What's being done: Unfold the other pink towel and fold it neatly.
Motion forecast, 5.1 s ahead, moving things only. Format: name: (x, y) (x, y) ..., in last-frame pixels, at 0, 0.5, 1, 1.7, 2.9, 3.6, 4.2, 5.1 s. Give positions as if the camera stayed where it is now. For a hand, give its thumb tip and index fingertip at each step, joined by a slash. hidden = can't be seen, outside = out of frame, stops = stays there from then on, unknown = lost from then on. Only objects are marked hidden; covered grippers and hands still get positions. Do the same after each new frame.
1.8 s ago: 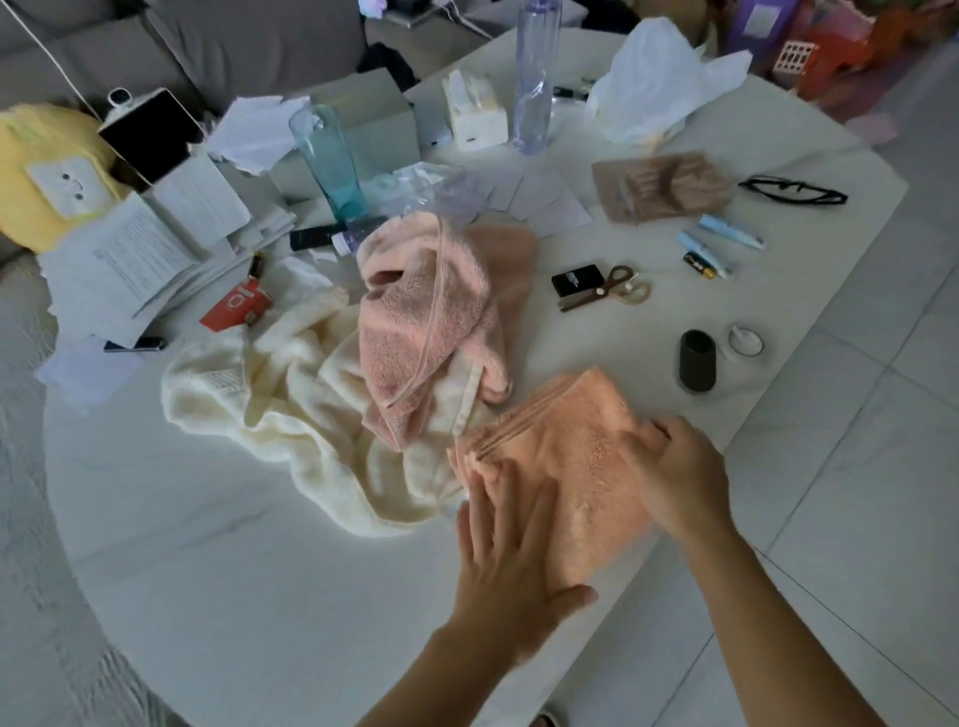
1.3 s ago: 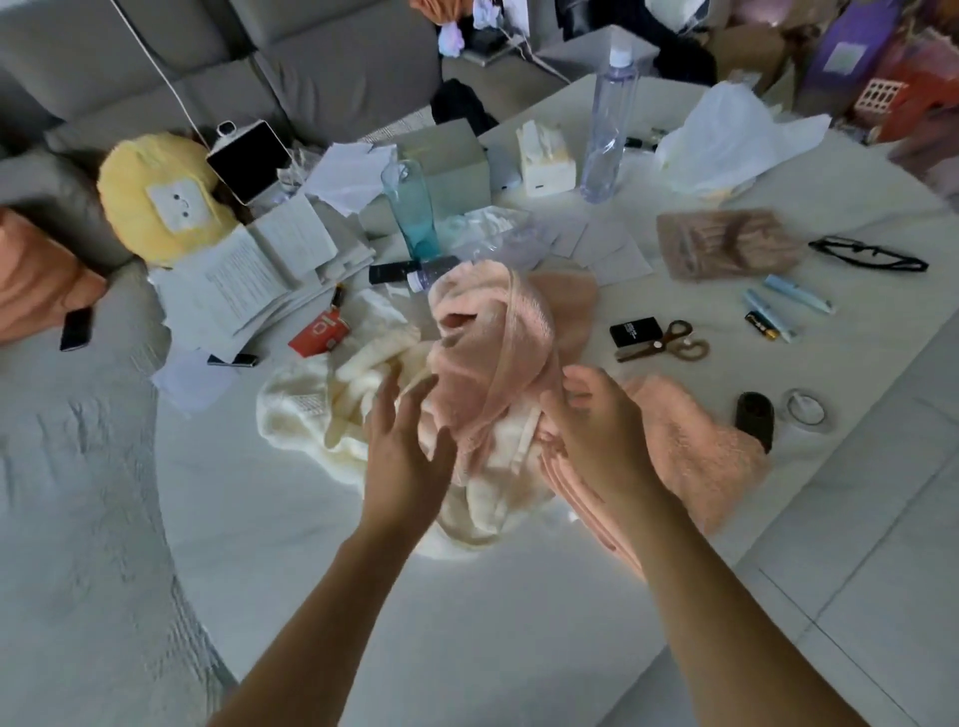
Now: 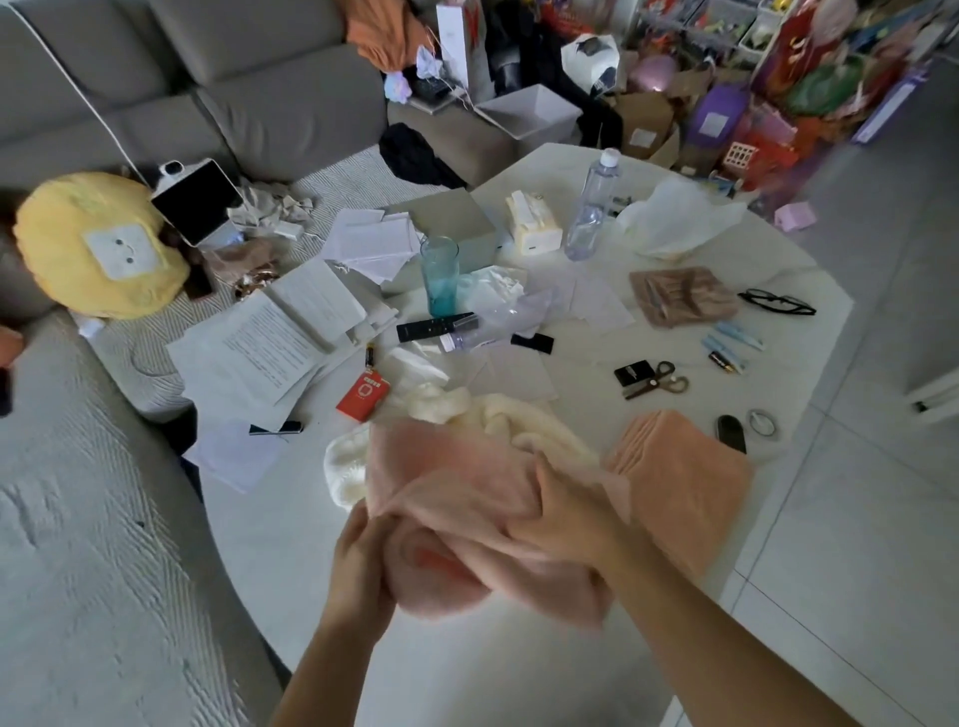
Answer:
light pink towel: (479, 517) (507, 555) (494, 636) (512, 662) (486, 657) (498, 615) (527, 543) (550, 561)
left hand: (406, 514)/(413, 497) (440, 633)/(455, 636) outside (439, 700)/(435, 657) (344, 662)/(327, 618) (307, 595)/(326, 574) (313, 533)/(322, 515) (346, 534)/(326, 481)
right hand: (504, 526)/(529, 463) (560, 507)/(561, 487) (614, 603)/(572, 604) (679, 638)/(636, 599) (653, 700)/(629, 641) (707, 708)/(678, 632) (799, 576)/(845, 556) (792, 574)/(800, 522)

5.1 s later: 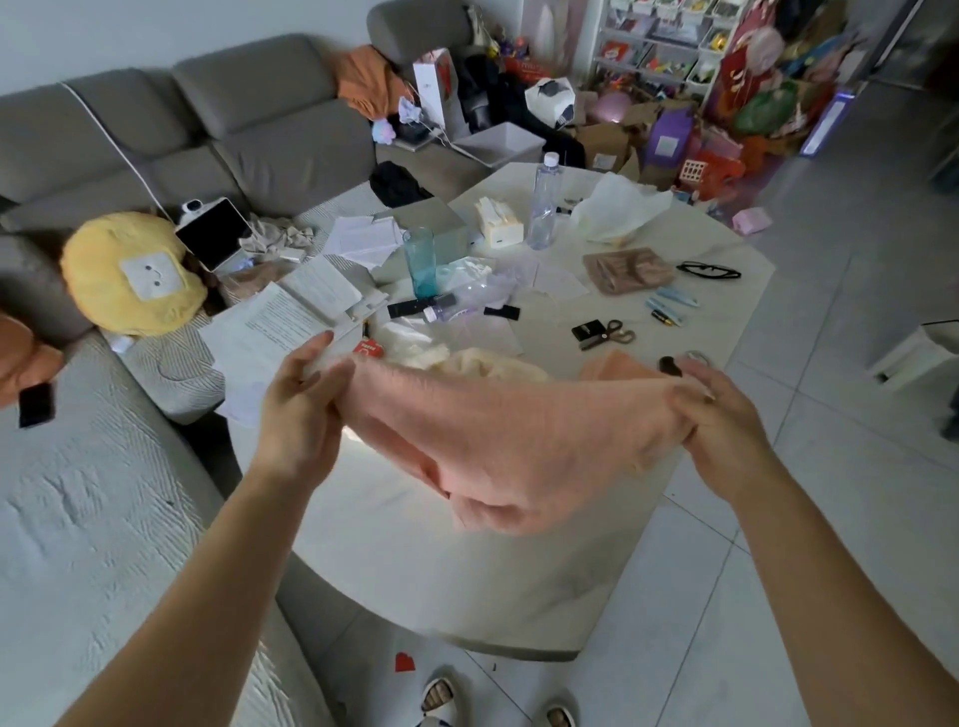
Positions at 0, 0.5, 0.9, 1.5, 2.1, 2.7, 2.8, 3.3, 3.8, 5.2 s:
light pink towel: (509, 442) (486, 411) (523, 454) (510, 563) (509, 552) (518, 582) (521, 575) (520, 555) (496, 569) (501, 558)
left hand: (348, 367)/(333, 337) (343, 333)/(342, 298) (322, 412)/(352, 386) (392, 593)/(391, 557) (393, 469)/(393, 474) (422, 507)/(427, 512) (416, 500)/(424, 506) (418, 480)/(435, 475) (392, 485)/(399, 503) (403, 496)/(403, 501)
right hand: (665, 398)/(668, 362) (681, 320)/(678, 295) (707, 356)/(695, 347) (628, 576)/(631, 577) (610, 471)/(607, 486) (638, 522)/(633, 534) (648, 518)/(643, 533) (636, 488)/(633, 499) (609, 487)/(603, 491) (627, 494)/(600, 479)

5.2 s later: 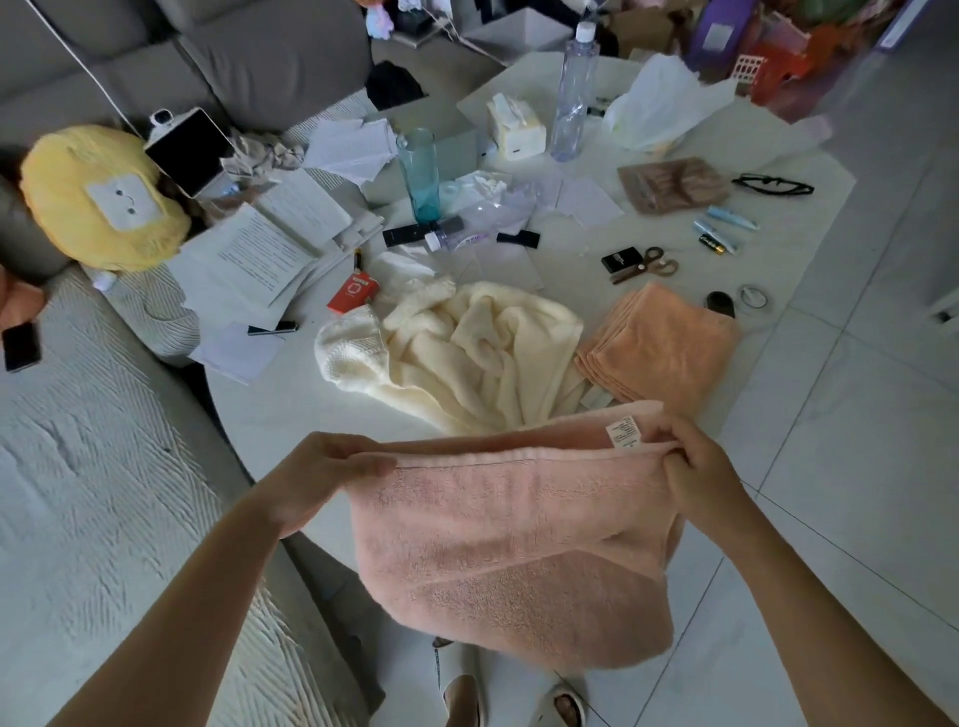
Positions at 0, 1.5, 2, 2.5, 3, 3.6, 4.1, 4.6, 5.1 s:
light pink towel: (514, 537) (461, 603) (512, 523) (530, 554) (556, 513) (536, 602) (528, 582) (520, 529) (530, 530)
left hand: (395, 464)/(395, 468) (286, 473)/(296, 489) (214, 401)/(221, 408) (265, 401)/(280, 404) (293, 491)/(306, 507) (381, 543)/(386, 553) (400, 526)/(383, 525) (421, 477)/(412, 455) (435, 468)/(436, 475)
right hand: (670, 460)/(639, 443) (657, 501)/(683, 494) (794, 376)/(802, 369) (757, 386)/(761, 394) (807, 427)/(784, 425) (685, 527)/(671, 522) (651, 505)/(663, 520) (612, 440)/(624, 421) (614, 459)/(614, 452)

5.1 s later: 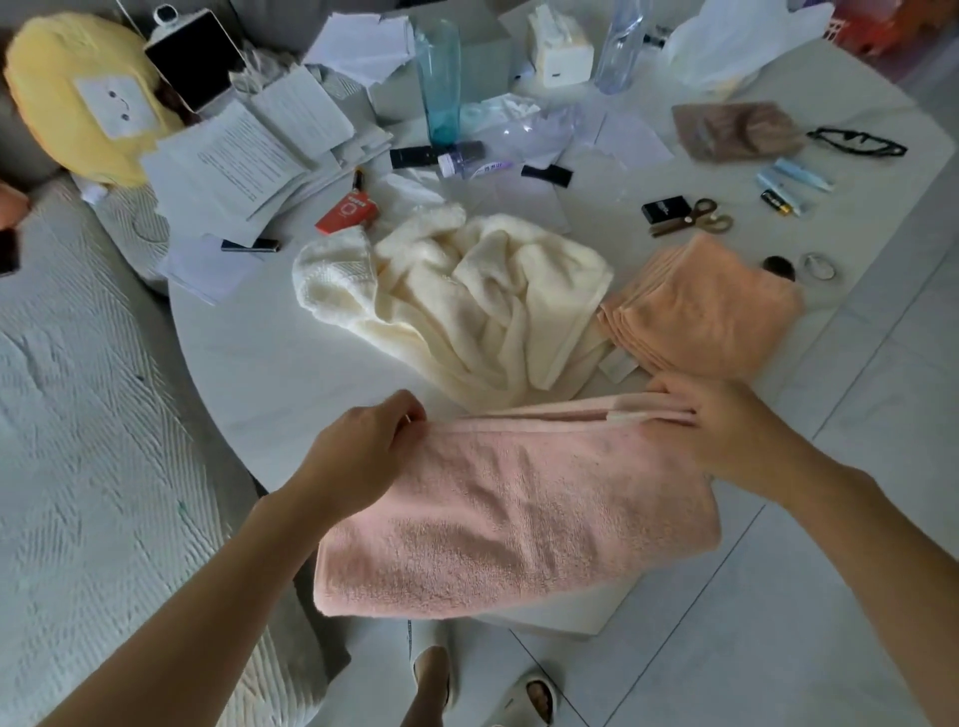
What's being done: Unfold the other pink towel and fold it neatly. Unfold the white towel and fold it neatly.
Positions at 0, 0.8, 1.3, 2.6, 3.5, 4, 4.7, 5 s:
light pink towel: (521, 507) (504, 512) (504, 512) (614, 509) (735, 296) (726, 305) stops
white towel: (457, 304) (457, 304) (457, 304) (457, 304) (457, 304) (457, 304) (457, 304) (440, 318)
left hand: (416, 420)/(416, 429) (434, 436)/(429, 400) (393, 469)/(367, 420) (607, 440)/(612, 432) (712, 219)/(662, 207) (728, 295)/(739, 250) (470, 258)/(446, 204) (422, 285)/(424, 262)
right hand: (637, 431)/(639, 424) (566, 425)/(592, 372) (631, 470)/(652, 416) (721, 521)/(723, 514) (820, 293)/(800, 318) (754, 301)/(799, 274) (546, 304)/(561, 267) (502, 310)/(522, 313)

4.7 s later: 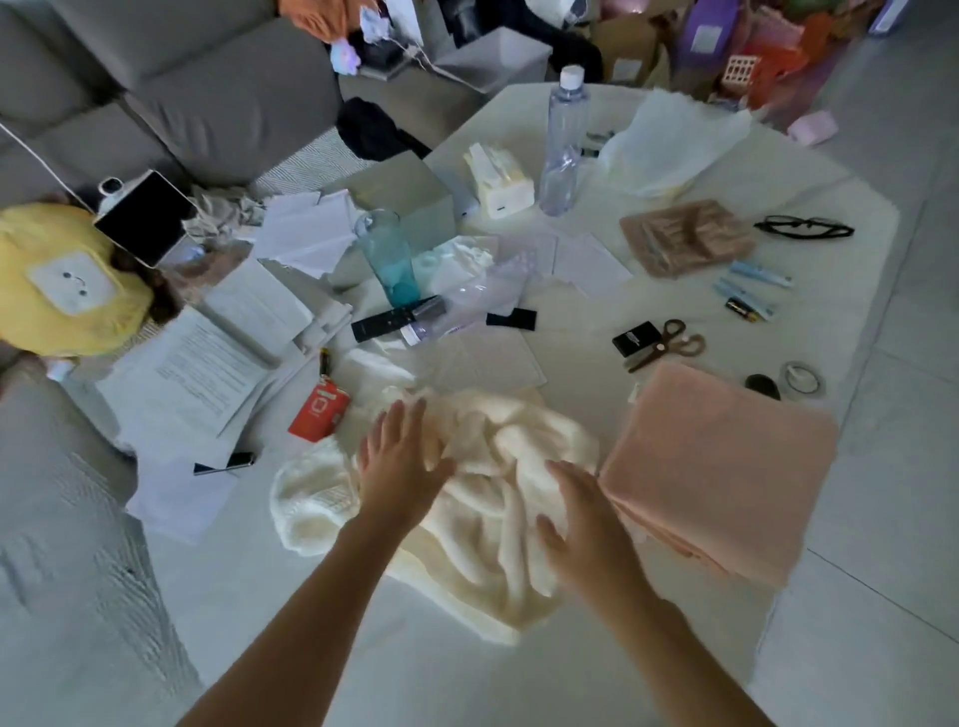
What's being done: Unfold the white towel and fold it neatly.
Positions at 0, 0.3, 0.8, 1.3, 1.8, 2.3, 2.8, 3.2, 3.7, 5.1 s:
white towel: (465, 502) (431, 536) (442, 544) (471, 565) (458, 591) (438, 658) (504, 726) (504, 714) (453, 669) (399, 596)
left hand: (452, 458)/(418, 400) (408, 496)/(405, 460) (421, 513)/(409, 526) (435, 542)/(406, 537) (317, 452)/(333, 457) (106, 631)/(61, 510) outside (332, 651)/(310, 658) (328, 577)/(354, 559) (275, 449)/(290, 444)
right hand: (539, 518)/(546, 464) (495, 524)/(516, 513) (507, 583)/(520, 577) (529, 588)/(536, 583) (680, 570)/(672, 502) (837, 509)/(824, 486) outside (648, 681)/(667, 628) (539, 533)/(541, 533) (553, 494)/(553, 494)

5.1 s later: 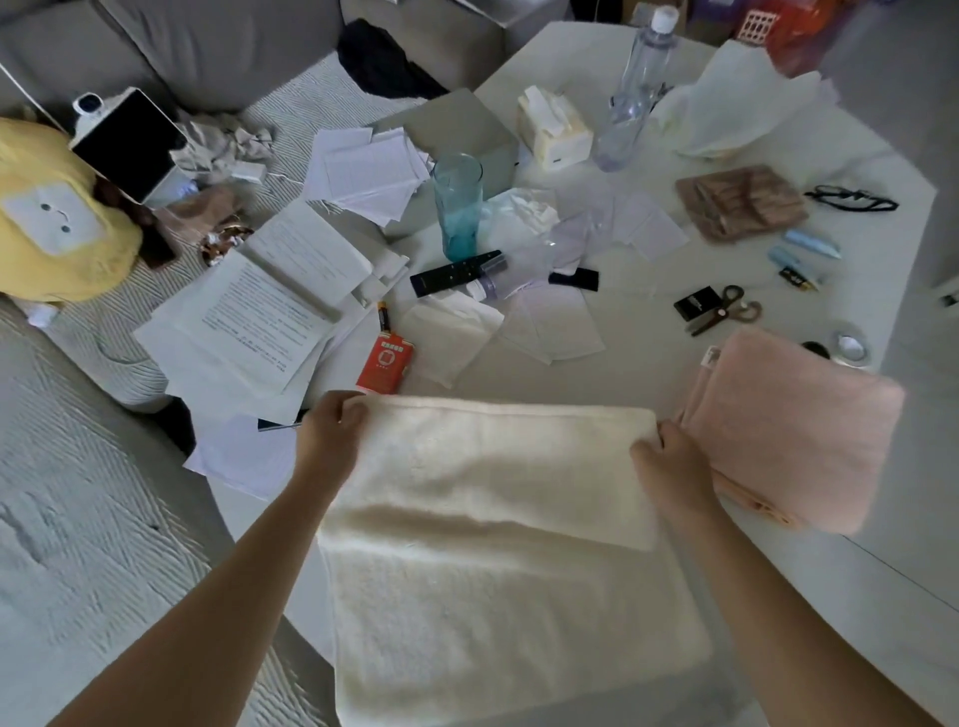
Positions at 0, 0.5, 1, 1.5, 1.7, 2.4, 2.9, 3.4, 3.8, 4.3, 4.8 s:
white towel: (502, 547) (511, 552) (508, 549) (509, 558) (508, 563) (550, 638) (642, 634) (573, 683) (566, 668) (535, 580) (528, 562)
left hand: (356, 405)/(367, 400) (388, 421)/(392, 412) (396, 429)/(389, 402) (407, 441)/(401, 447) (406, 431)/(402, 434) (347, 490)/(367, 462) (356, 725)/(346, 663) outside (374, 686)/(385, 716) (361, 529)/(371, 537) (363, 511)/(371, 515)
right hand: (641, 452)/(639, 451) (615, 439)/(626, 425) (623, 444)/(630, 436) (620, 453)/(626, 474) (619, 463)/(644, 480) (773, 497)/(749, 492) (898, 597)/(897, 587) outside (737, 632)/(747, 627) (661, 472)/(668, 472) (656, 465)/(649, 455)

